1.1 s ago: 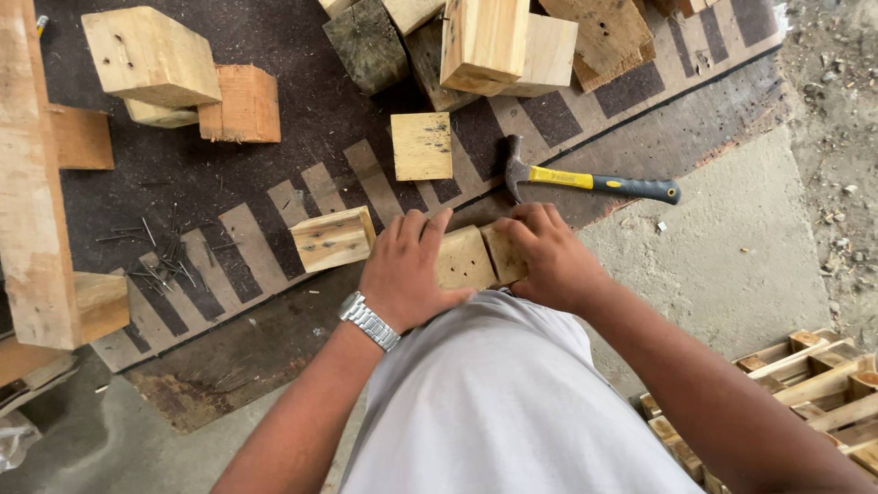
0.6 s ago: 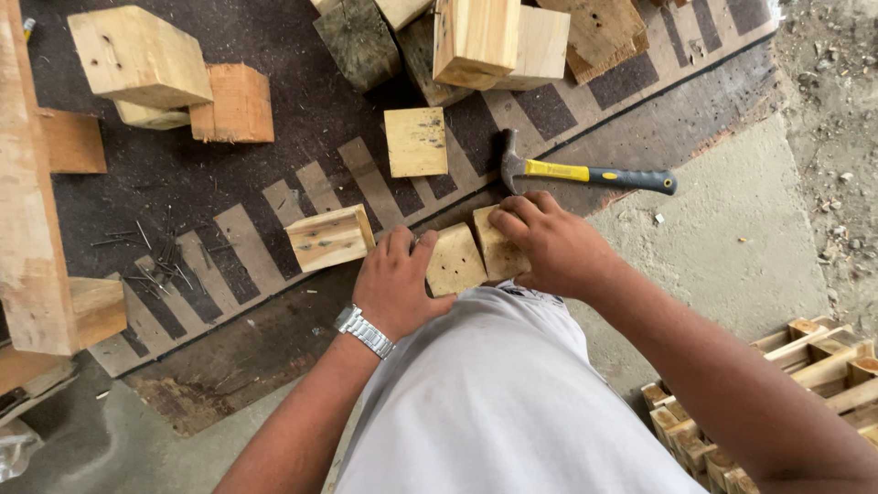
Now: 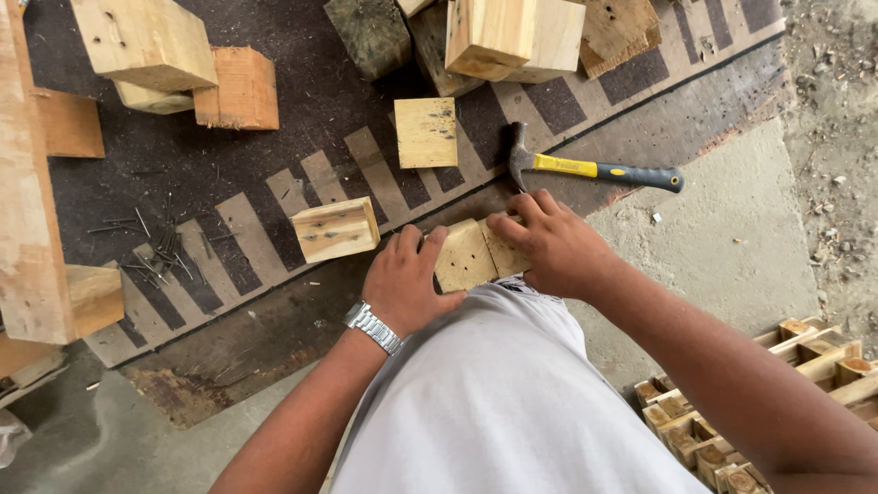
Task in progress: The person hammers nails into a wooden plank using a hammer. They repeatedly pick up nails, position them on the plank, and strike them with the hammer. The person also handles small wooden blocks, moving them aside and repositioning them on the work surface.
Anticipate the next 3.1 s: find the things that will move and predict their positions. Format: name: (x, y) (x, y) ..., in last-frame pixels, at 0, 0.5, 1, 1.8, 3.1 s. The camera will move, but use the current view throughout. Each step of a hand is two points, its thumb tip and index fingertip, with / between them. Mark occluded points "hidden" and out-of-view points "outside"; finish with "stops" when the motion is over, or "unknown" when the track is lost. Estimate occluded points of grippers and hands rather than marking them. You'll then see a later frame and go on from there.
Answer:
left hand: (464, 297)/(440, 228) (461, 297)/(441, 228) (461, 299)/(439, 230) (473, 290)/(450, 214) (423, 184)/(400, 98)
right hand: (522, 272)/(488, 218) (527, 270)/(503, 203) (513, 244)/(504, 210) (507, 260)/(500, 244) (767, 242)/(778, 207)

